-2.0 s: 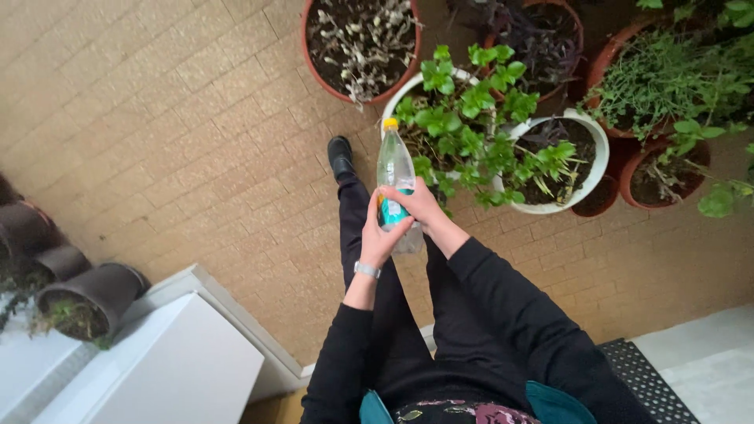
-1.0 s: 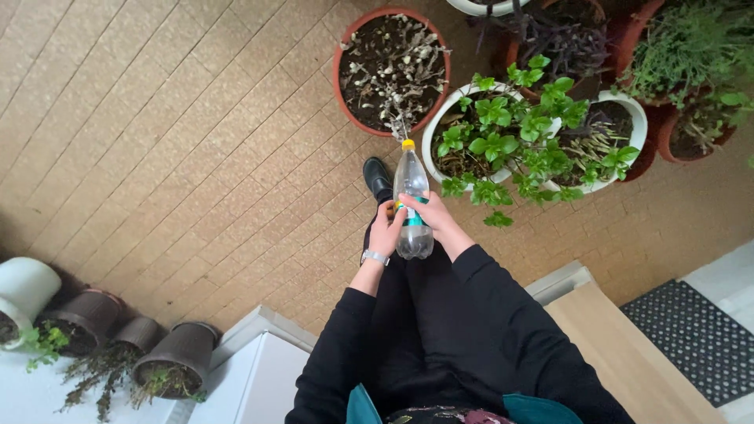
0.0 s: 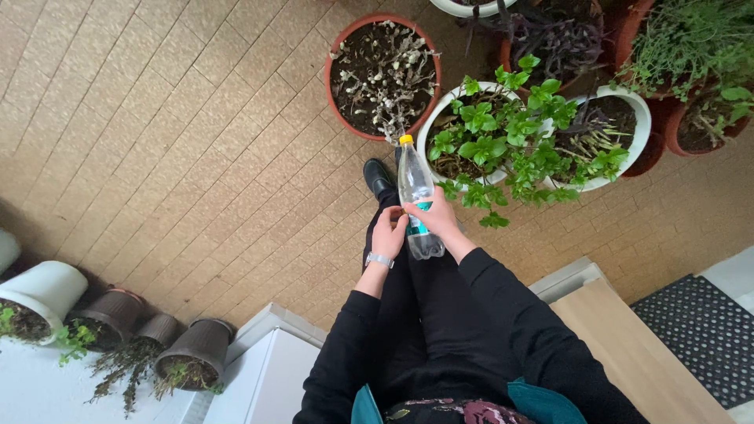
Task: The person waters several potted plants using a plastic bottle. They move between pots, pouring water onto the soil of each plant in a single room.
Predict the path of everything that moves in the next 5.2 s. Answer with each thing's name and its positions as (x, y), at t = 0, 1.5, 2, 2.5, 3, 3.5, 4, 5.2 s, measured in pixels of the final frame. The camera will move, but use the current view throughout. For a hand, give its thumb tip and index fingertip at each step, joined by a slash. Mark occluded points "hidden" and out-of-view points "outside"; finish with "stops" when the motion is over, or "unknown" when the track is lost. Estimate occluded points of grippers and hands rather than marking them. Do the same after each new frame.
clear plastic bottle with yellow cap: (417, 199) (383, 169) (369, 147) (364, 147) (383, 157) (415, 172) (430, 164) (448, 179)
left hand: (407, 216)/(401, 209) (363, 193)/(357, 187) (345, 177)/(342, 173) (334, 170)/(333, 166) (343, 174)/(342, 170) (362, 190)/(360, 186) (373, 204)/(370, 199) (406, 201)/(404, 196)
right hand: (400, 205)/(428, 193) (364, 173)/(396, 161) (354, 136)/(368, 142) (356, 136)/(363, 146) (371, 147)/(381, 158) (393, 176)/(428, 163) (424, 181)/(446, 149) (430, 185)/(468, 172)

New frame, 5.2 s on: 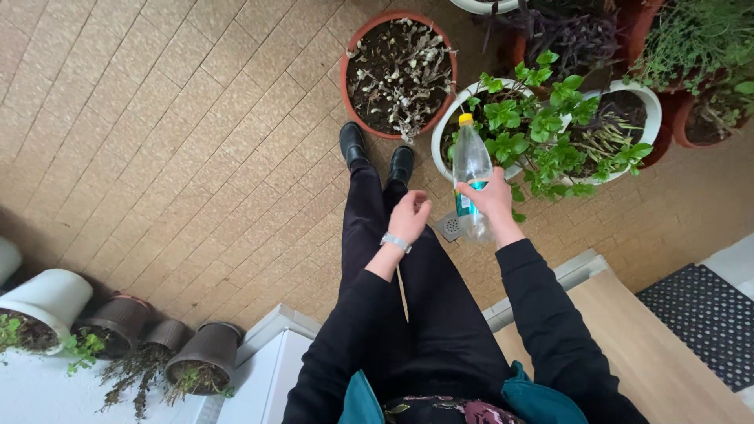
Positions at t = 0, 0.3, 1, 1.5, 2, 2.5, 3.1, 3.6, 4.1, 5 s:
clear plastic bottle with yellow cap: (472, 179) (472, 187) (471, 198) (463, 168) (450, 168) (448, 132) (430, 147) (427, 130) (419, 138) (452, 134)
left hand: (430, 202)/(427, 197) (442, 210)/(439, 204) (432, 210)/(430, 204) (434, 207)/(431, 202) (427, 172)/(428, 166) (427, 167)/(428, 162) (420, 165)/(419, 158) (417, 155)/(413, 142) (412, 163)/(408, 151) (443, 156)/(438, 143)
right hand: (455, 185)/(491, 172) (456, 193)/(492, 181) (455, 202)/(488, 190) (446, 175)/(480, 160) (434, 170)/(469, 151) (433, 142)/(467, 121) (417, 159)/(447, 136) (413, 146)/(444, 119) (406, 153)/(437, 129) (435, 147)/(470, 131)

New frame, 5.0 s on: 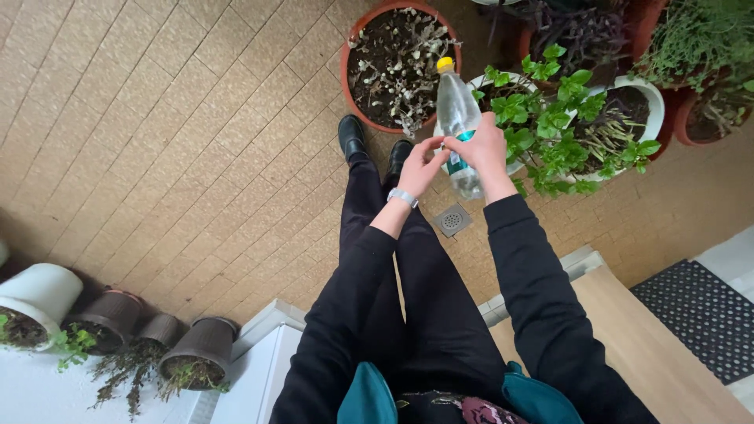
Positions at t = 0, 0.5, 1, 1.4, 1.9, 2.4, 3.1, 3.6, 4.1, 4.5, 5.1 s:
clear plastic bottle with yellow cap: (459, 130) (469, 128) (463, 124) (460, 135) (480, 176) (454, 201) (386, 182) (388, 195) (400, 180) (420, 188) (451, 190)
left hand: (450, 152)/(444, 139) (460, 149)/(455, 136) (453, 144)/(450, 132) (450, 156)/(442, 138) (473, 193)/(466, 179) (446, 212)/(441, 201) (376, 197)/(374, 186) (380, 205)/(379, 196) (391, 194)/(390, 183) (415, 201)/(411, 191) (447, 205)/(444, 195)
right hand: (441, 143)/(478, 127) (453, 139)/(489, 123) (447, 136)/(484, 115) (442, 146)/(478, 129) (460, 184)/(496, 171) (439, 206)/(470, 194) (373, 189)/(405, 177) (378, 197)/(406, 187) (388, 185)/(419, 177) (411, 193)/(441, 179) (446, 197)/(470, 176)

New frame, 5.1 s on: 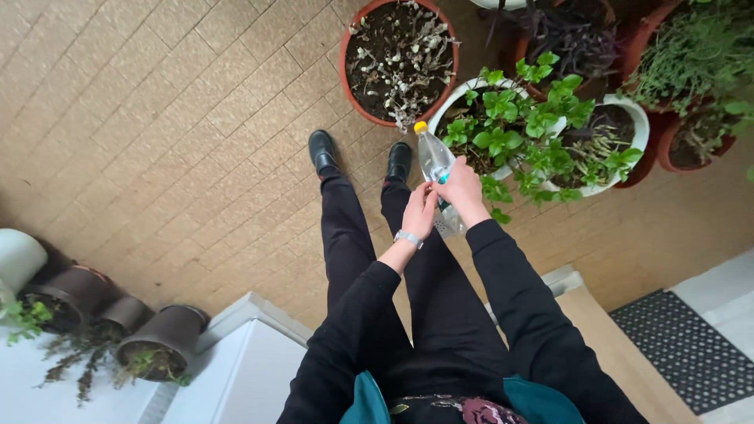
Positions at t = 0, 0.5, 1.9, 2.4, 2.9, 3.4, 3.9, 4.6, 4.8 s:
clear plastic bottle with yellow cap: (439, 178) (454, 181) (457, 141) (432, 91) (391, 68) (389, 88) (422, 112) (437, 131) (438, 127)
left hand: (434, 191)/(432, 183) (447, 194)/(444, 186) (441, 154)/(447, 138) (412, 116)/(419, 99) (373, 102)/(370, 65) (374, 123)/(386, 81) (405, 144)/(421, 107) (433, 168)/(440, 125) (434, 166)/(442, 123)
right hand: (434, 185)/(459, 166) (445, 188)/(472, 172) (443, 136)/(480, 134) (415, 93)/(456, 91) (379, 76)/(415, 68) (382, 95)/(410, 91) (418, 121)/(441, 115) (435, 138)/(452, 127) (438, 136)/(454, 124)

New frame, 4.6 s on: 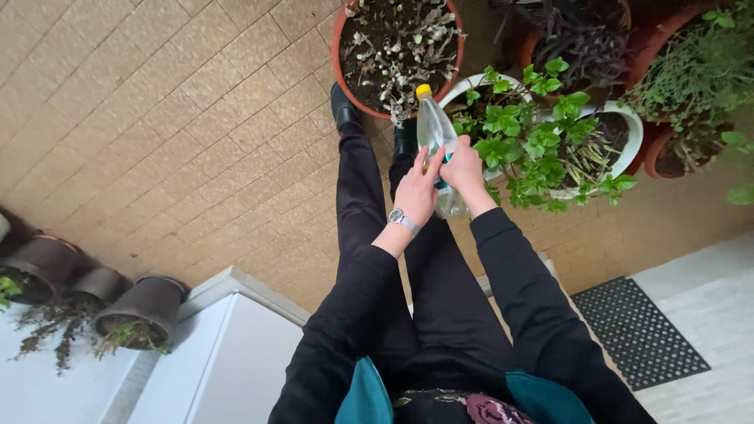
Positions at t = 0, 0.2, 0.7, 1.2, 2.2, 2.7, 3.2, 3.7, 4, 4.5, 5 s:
clear plastic bottle with yellow cap: (438, 151) (440, 147) (445, 161) (446, 151) (436, 166) (433, 158) (459, 160) (474, 238) (450, 279) (426, 260) (417, 268)
left hand: (431, 188)/(443, 148) (432, 186)/(445, 145) (439, 184)/(450, 152) (439, 179)/(452, 141) (434, 191)/(437, 155) (432, 190)/(437, 149) (449, 194)/(466, 155) (460, 274)/(481, 237) (446, 317)/(461, 292) (396, 287)/(402, 263) (379, 296)/(391, 269)
right hand: (436, 159)/(454, 147) (440, 157)/(456, 145) (443, 166)/(463, 157) (446, 161)/(467, 150) (437, 173)/(454, 158) (437, 166)/(453, 152) (455, 171)/(475, 161) (465, 232)/(488, 216) (441, 264)/(452, 249) (403, 260)/(436, 246) (404, 263)/(439, 257)

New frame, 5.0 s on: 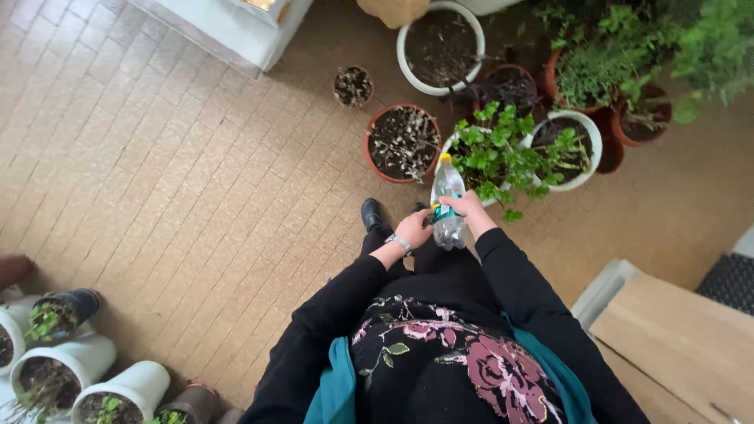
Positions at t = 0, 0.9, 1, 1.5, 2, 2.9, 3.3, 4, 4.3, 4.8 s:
clear plastic bottle with yellow cap: (448, 204) (442, 193) (445, 190) (459, 189) (446, 185) (434, 188) (416, 176) (411, 186) (410, 184) (425, 200)
left hand: (432, 227)/(433, 212) (441, 224)/(432, 219) (443, 223)/(434, 214) (451, 225)/(448, 205) (447, 224)/(438, 205) (436, 206)/(419, 194) (437, 198)/(406, 178) (428, 215)/(404, 185) (429, 215)/(406, 183) (439, 213)/(413, 191)
right hand: (437, 200)/(461, 200) (428, 199)/(458, 184) (429, 196)/(460, 182) (446, 192)/(475, 182) (436, 187)/(463, 176) (425, 178)/(432, 187) (413, 165)/(410, 182) (403, 180)/(406, 192) (406, 176)/(406, 189) (416, 199)/(433, 193)

